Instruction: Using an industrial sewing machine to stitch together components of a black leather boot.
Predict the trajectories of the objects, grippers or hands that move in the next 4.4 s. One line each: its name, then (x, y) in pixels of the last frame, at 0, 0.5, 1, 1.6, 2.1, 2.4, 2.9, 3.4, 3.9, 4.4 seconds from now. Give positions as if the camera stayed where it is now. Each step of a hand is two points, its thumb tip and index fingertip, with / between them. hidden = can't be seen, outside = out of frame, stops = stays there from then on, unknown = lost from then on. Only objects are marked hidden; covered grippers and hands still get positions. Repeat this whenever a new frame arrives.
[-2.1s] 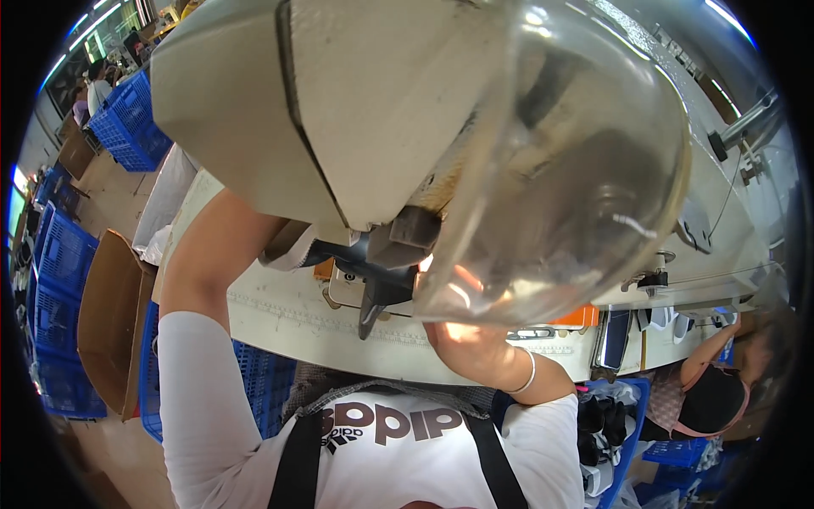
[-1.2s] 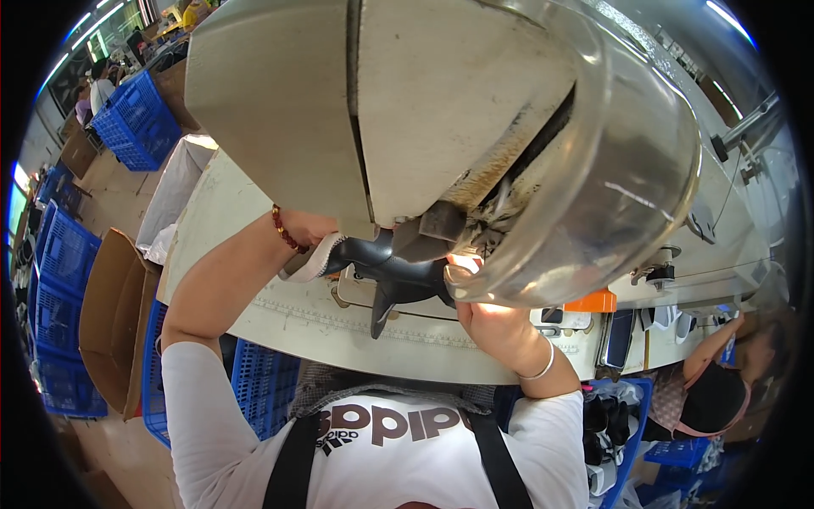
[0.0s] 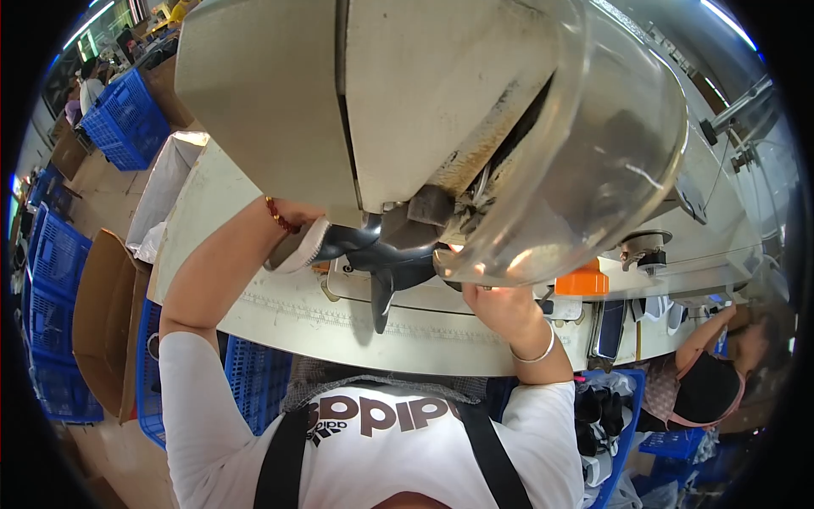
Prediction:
black leather boot upper: (374, 255) (395, 247) (408, 272) (406, 283) (396, 296) (392, 294) stops
left hand: (378, 192)/(385, 166) (356, 136)/(362, 111) (354, 266)/(370, 246) (390, 251)/(399, 246) (385, 265)/(397, 256) (381, 269)/(396, 255) (374, 262)/(383, 247) (378, 250)/(385, 241) (374, 277)/(385, 262) (374, 272)/(379, 261)
right hand: (473, 265)/(464, 259) (482, 282)/(470, 255) (405, 340)/(428, 290) (441, 258)/(420, 242) (440, 265)/(423, 245) (438, 270)/(427, 249) (461, 267)/(451, 244) (472, 253)/(448, 249) (412, 313)/(391, 314) (430, 300)/(411, 302)

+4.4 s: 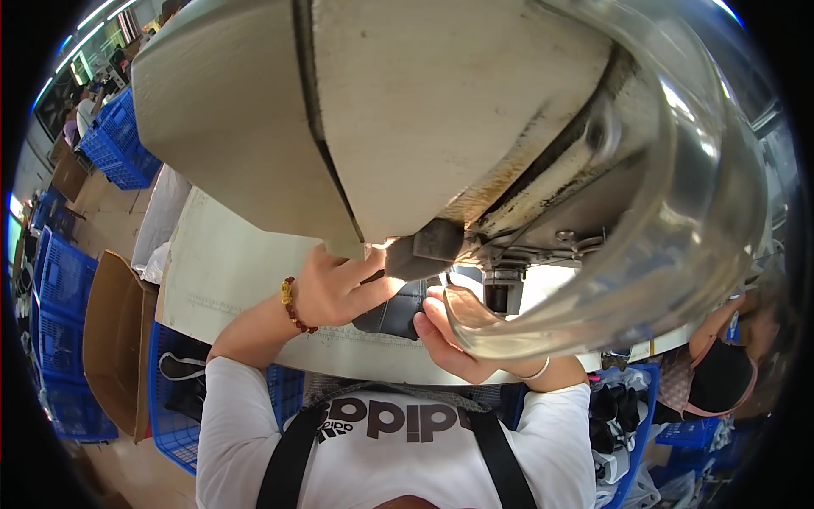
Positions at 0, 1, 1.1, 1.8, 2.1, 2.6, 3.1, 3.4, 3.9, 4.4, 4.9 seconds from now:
black leather boot upper: (401, 305) (411, 289) (411, 289) (408, 276) (407, 271) (386, 271) (368, 271) (367, 266) (368, 263) (315, 216) (263, 278)
metal thread snips: hidden hidden hidden hidden hidden hidden hidden hidden hidden (533, 329) (502, 337)
left hand: (382, 289)/(386, 277) (383, 278)/(384, 276) (384, 275)/(384, 275) (378, 260)/(387, 261) (381, 258)/(394, 259) (384, 248)/(387, 248) (379, 239)/(379, 237) (368, 238)/(373, 231) (369, 236)/(379, 215) (333, 204)/(340, 190) (323, 304)/(316, 291)
right hand: (441, 314)/(422, 318) (442, 290)/(426, 275) (441, 290)/(426, 270) (468, 273)/(434, 264) (463, 275)/(430, 268) (469, 276)/(445, 260) (443, 278)/(458, 265) (456, 267)/(467, 250) (457, 265)/(455, 259) (534, 332)/(535, 314) (508, 335)/(508, 327)

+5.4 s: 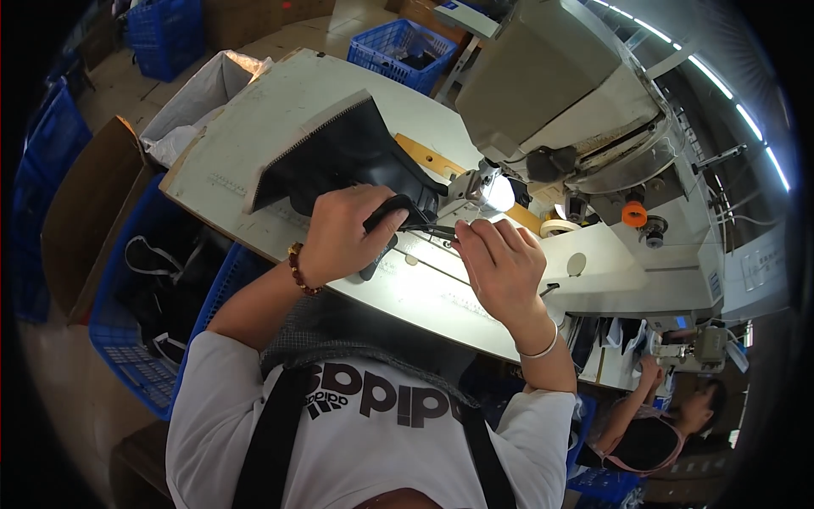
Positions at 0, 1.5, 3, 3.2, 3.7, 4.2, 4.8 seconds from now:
black leather boot upper: (343, 165) (351, 214) (398, 243) (397, 248) (403, 261) (406, 293) (377, 314)
metal thread snips: (443, 232) (408, 335) (451, 315) (467, 305) (484, 285) (490, 304) (469, 306)
left hand: (399, 213)/(391, 203) (305, 247)/(350, 221) (411, 293)/(424, 271) (420, 295)/(435, 280) (388, 385)/(418, 361) (380, 263)/(381, 235) (326, 265)/(352, 290)
right hand: (461, 242)/(463, 228) (403, 309)/(419, 265) (455, 309)/(453, 274) (457, 293)/(457, 271) (474, 278)/(463, 258) (477, 296)/(461, 277) (457, 291)/(442, 271)

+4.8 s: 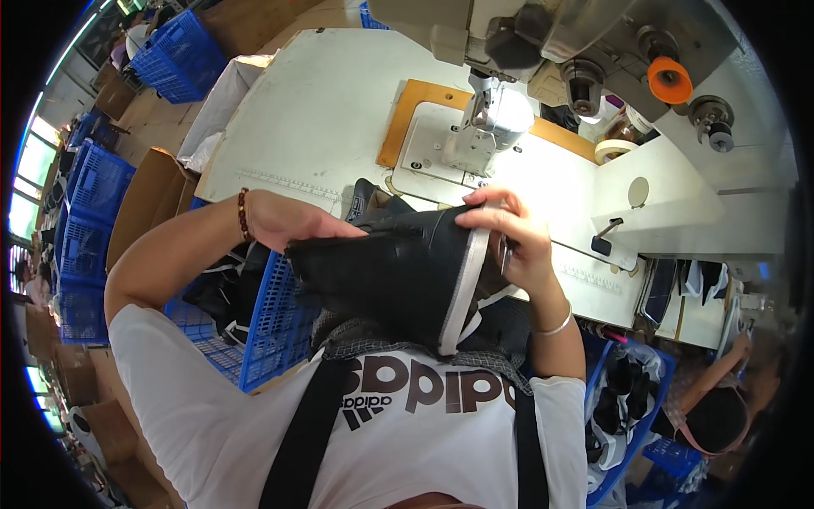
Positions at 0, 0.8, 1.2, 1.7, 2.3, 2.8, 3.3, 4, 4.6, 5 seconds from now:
black leather boot upper: (394, 274) (431, 251) (448, 254) (486, 240) (493, 225) (485, 225) stops
metal thread snips: (505, 255) (531, 259) (545, 262) (570, 257) (568, 247) (531, 247) (524, 241) stops
left hand: (325, 230)/(373, 250) (330, 182)/(410, 185) (381, 176)/(458, 214) (489, 226)/(500, 234) (489, 214)/(500, 216) (488, 214)/(501, 218) (480, 214)/(498, 227) (485, 219)/(506, 229) (479, 220)/(504, 234) (473, 219)/(502, 235)
right hand: (492, 238)/(462, 216) (540, 221)/(523, 189) (505, 258)/(515, 203) (545, 243)/(543, 210) (545, 230)/(570, 199) (527, 262)/(541, 225) (535, 270)/(535, 227) (533, 266)/(535, 230) (523, 260)/(533, 230) (521, 256)/(530, 227)

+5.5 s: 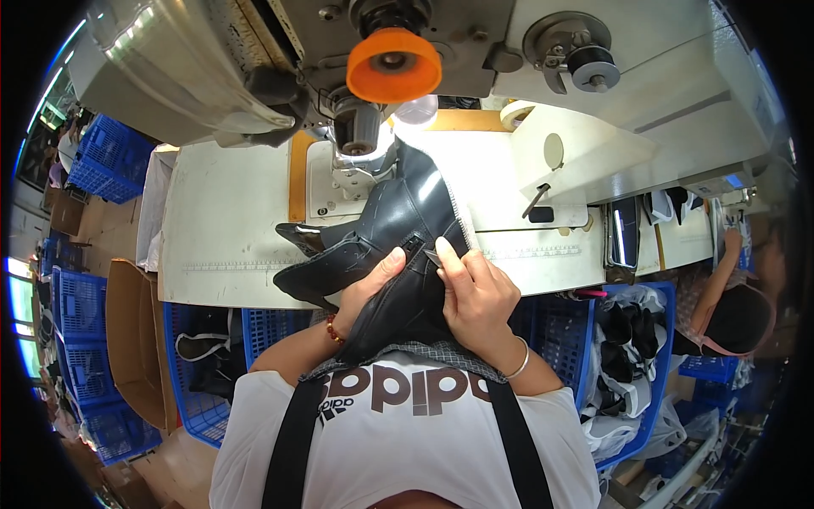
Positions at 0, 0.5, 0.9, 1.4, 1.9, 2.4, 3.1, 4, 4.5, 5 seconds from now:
right hand: (440, 269)/(439, 239) (451, 267)/(451, 236) (449, 272)/(445, 238) (451, 271)/(445, 236) (445, 266)/(441, 235) (443, 263)/(438, 234) (456, 242)/(453, 220) (445, 273)/(440, 240) (445, 260)/(443, 230) (450, 275)/(441, 241)

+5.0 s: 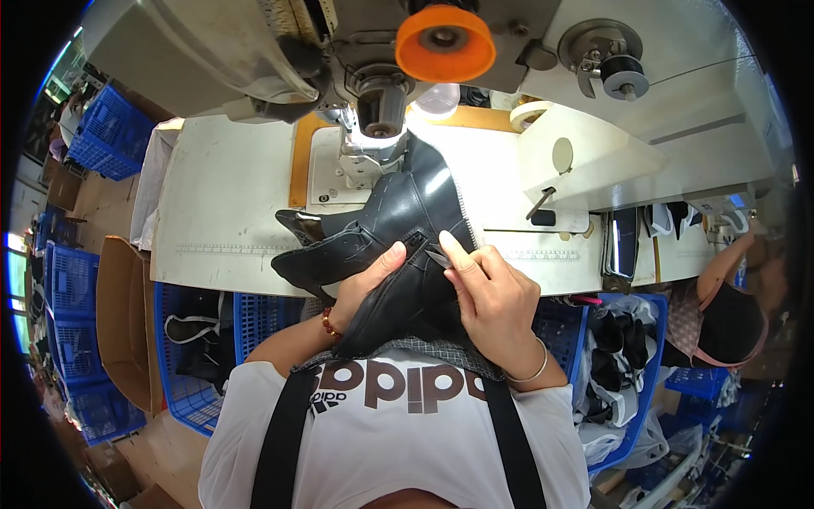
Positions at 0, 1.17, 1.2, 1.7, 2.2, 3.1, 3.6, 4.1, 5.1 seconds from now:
metal thread snips: (440, 258) (467, 260) (466, 260) (447, 248) (441, 256) (440, 255) (443, 262) (442, 261) (456, 251)
right hand: (451, 271)/(445, 236) (462, 270)/(443, 237) (464, 271)/(443, 238) (449, 259)/(448, 232) (454, 268)/(445, 237) (442, 263)/(441, 236) (452, 270)/(448, 240) (453, 272)/(444, 239) (452, 255)/(454, 231)

